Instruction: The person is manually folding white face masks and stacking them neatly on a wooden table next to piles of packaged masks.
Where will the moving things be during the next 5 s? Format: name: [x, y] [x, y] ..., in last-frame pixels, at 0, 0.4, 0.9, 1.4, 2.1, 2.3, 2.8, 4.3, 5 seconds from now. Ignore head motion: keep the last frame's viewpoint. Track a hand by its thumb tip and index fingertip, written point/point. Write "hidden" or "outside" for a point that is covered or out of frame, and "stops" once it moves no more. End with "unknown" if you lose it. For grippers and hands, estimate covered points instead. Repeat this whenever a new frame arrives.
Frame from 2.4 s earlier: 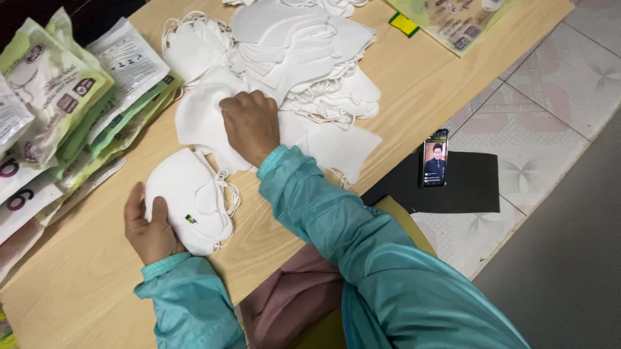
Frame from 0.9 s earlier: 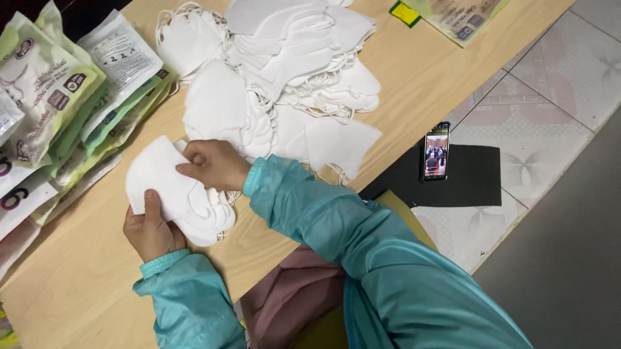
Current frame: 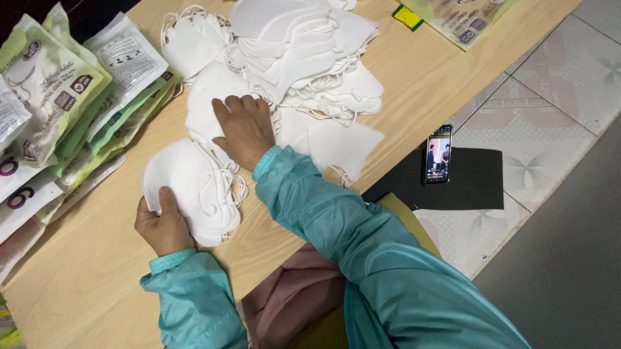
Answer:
stack of folded white face masks: [190, 191] [195, 193] [191, 193] [197, 206] [192, 194] [192, 194] [196, 210] [195, 213] [187, 190]
white face mask: [212, 102] [213, 106] [216, 115] [177, 171] hidden hidden hidden hidden hidden
white face mask: hidden hidden hidden hidden [218, 110] [217, 110] [169, 175] hidden hidden
white face mask: hidden hidden hidden hidden hidden hidden [217, 114] [168, 165] hidden
left hand: [160, 187]/[159, 188] [163, 191]/[157, 189] [159, 193]/[151, 188] [140, 191]/[150, 181] [171, 195]/[153, 181] [172, 195]/[158, 183] [141, 193]/[158, 181] [135, 197]/[163, 183] [166, 194]/[115, 189]
right hand: [218, 138]/[216, 103] [232, 130]/[229, 127] [235, 121]/[235, 96] [192, 142]/[186, 131] [235, 133]/[232, 121] [236, 125]/[233, 121] [177, 192]/[180, 191] [180, 185]/[179, 180] [239, 137]/[232, 124]

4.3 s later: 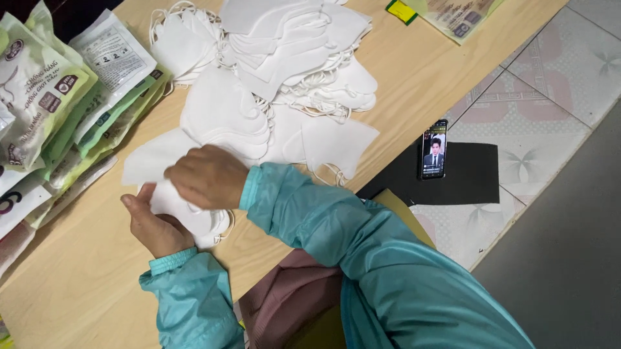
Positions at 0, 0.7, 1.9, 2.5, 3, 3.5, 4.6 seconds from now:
stack of folded white face masks: [189, 211] [180, 188] [184, 187] [197, 201] [186, 196] [183, 188] [187, 185]
white face mask: [219, 109] [208, 107] [186, 104] [169, 171] [166, 158] [168, 177] hidden
left hand: [127, 197]/[156, 181] [160, 193]/[107, 189] [160, 193]/[152, 181] [164, 181]/[164, 179] [156, 191]/[131, 181] [157, 186]/[157, 184] [162, 188]/[155, 183]
right hand: [173, 184]/[171, 178] [232, 134]/[225, 121] [208, 118]/[204, 114] [183, 174]/[180, 171] [182, 162]/[178, 158] [183, 166]/[177, 163] [242, 129]/[235, 122]

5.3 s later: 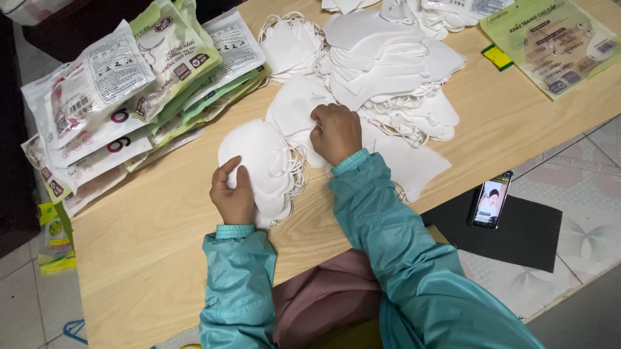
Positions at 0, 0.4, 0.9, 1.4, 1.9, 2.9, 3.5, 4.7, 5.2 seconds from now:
white face mask: [296, 109] [282, 112] [281, 122] [293, 77] [241, 156] hidden hidden hidden hidden
white face mask: hidden hidden hidden hidden [298, 120] [260, 112] [253, 155] hidden hidden
white face mask: hidden hidden hidden hidden hidden hidden [298, 103] [244, 150] hidden
left hand: [241, 169]/[237, 158] [241, 168]/[240, 160] [242, 167]/[240, 159] [241, 165]/[241, 160] [229, 170]/[233, 166] [240, 171]/[198, 159] [231, 167]/[215, 154] [226, 168]/[234, 166] [231, 165]/[232, 161]
right hand: [320, 129]/[314, 119] [307, 128]/[302, 116] [284, 138]/[287, 114] [312, 105]/[303, 89] [240, 192]/[238, 180] [258, 133]/[251, 116] [289, 131]/[284, 124] [250, 174]/[248, 171] [316, 135]/[314, 120]

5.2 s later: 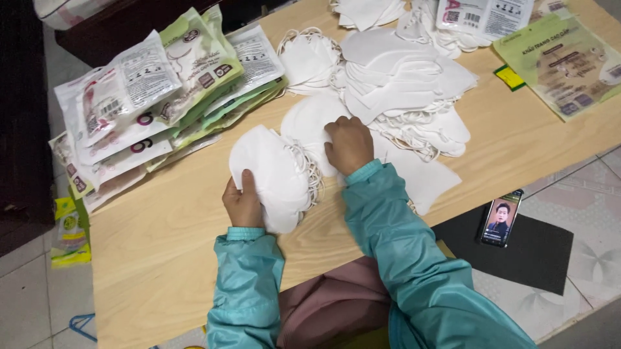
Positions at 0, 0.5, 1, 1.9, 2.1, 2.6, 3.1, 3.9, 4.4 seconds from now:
stack of folded white face masks: [272, 178] [273, 179] [272, 193] [275, 180] [277, 181] [275, 177] [272, 176] [272, 191] [272, 171]
white face mask: [309, 126] [310, 124] [262, 146] hidden hidden hidden hidden hidden hidden
white face mask: hidden hidden [320, 128] [315, 112] [281, 118] [269, 161] hidden hidden hidden
white face mask: hidden hidden hidden hidden hidden [308, 121] [312, 127] [257, 156] [263, 146]
right hand: [329, 145]/[328, 131] [334, 136]/[332, 131] [277, 165]/[275, 159] [338, 135]/[336, 129] [309, 142]/[306, 132] [315, 149]/[314, 137] [329, 144]/[331, 138] [279, 162]/[272, 158] [267, 175]/[270, 150]

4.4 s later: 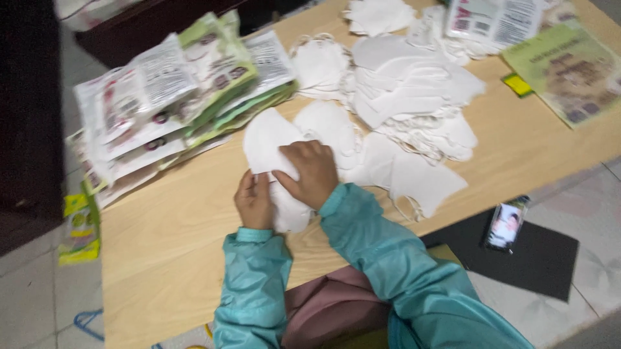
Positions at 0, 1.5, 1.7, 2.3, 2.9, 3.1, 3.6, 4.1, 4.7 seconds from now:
stack of folded white face masks: [279, 170] [205, 171] [203, 173] [214, 173] [228, 179] [229, 181] [253, 172] [255, 179] [262, 183]
small bunch of white face masks: hidden [267, 147] [291, 124] [311, 129] [320, 126] [320, 126] [320, 126] hidden hidden
white face mask: hidden [308, 191] [308, 191] [308, 191] [301, 179] [299, 159] [266, 162] hidden hidden
left hand: [262, 174]/[258, 166] [196, 188]/[193, 170] [192, 188]/[193, 171] [193, 188]/[197, 174] [208, 180]/[211, 169] [211, 179]/[192, 179] [240, 167]/[224, 175] [240, 172]/[224, 169] [249, 178]/[205, 164]
right hand: [276, 173]/[279, 149] [280, 183]/[266, 162] [307, 151]/[297, 117] [319, 168]/[309, 133] [306, 197]/[300, 188] [295, 175]/[292, 160] [249, 191]/[243, 175] [312, 147]/[313, 127] [322, 141]/[321, 134]

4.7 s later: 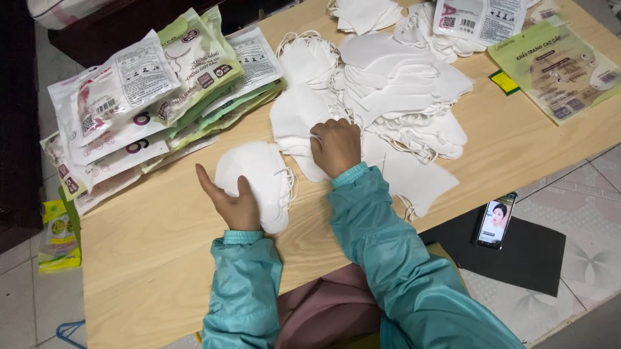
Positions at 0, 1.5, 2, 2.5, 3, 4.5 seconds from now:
white face mask: [299, 121] [302, 121] [253, 160] hidden hidden hidden
left hand: [241, 180]/[194, 166] [238, 178]/[230, 164] [232, 160]/[242, 164] [229, 170]/[229, 168] [228, 177]/[203, 164] [232, 177]/[219, 167]
right hand: [315, 140]/[314, 134] [314, 142]/[314, 136] [256, 188]/[252, 186] [307, 152]/[303, 138] [320, 149]/[318, 131] [308, 149]/[306, 138]

